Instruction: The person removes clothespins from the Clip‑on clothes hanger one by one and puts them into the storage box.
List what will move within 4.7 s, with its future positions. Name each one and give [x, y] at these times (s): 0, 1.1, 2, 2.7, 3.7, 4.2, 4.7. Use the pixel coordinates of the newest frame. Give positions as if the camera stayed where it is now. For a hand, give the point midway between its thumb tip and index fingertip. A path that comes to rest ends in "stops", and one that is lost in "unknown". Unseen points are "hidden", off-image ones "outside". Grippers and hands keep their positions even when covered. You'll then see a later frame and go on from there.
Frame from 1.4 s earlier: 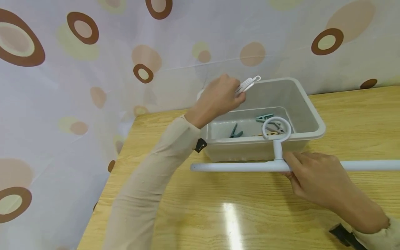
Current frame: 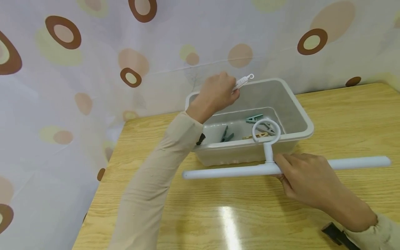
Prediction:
white clothespin: [242, 82] [235, 129] stops
white plastic clothes hanger: [270, 168] [269, 170] [267, 175] [267, 206] [251, 200] stops
left hand: [235, 93] [235, 120] [209, 98] [211, 110] unknown
right hand: [279, 167] [281, 169] [278, 173] [278, 202] [256, 200] stops

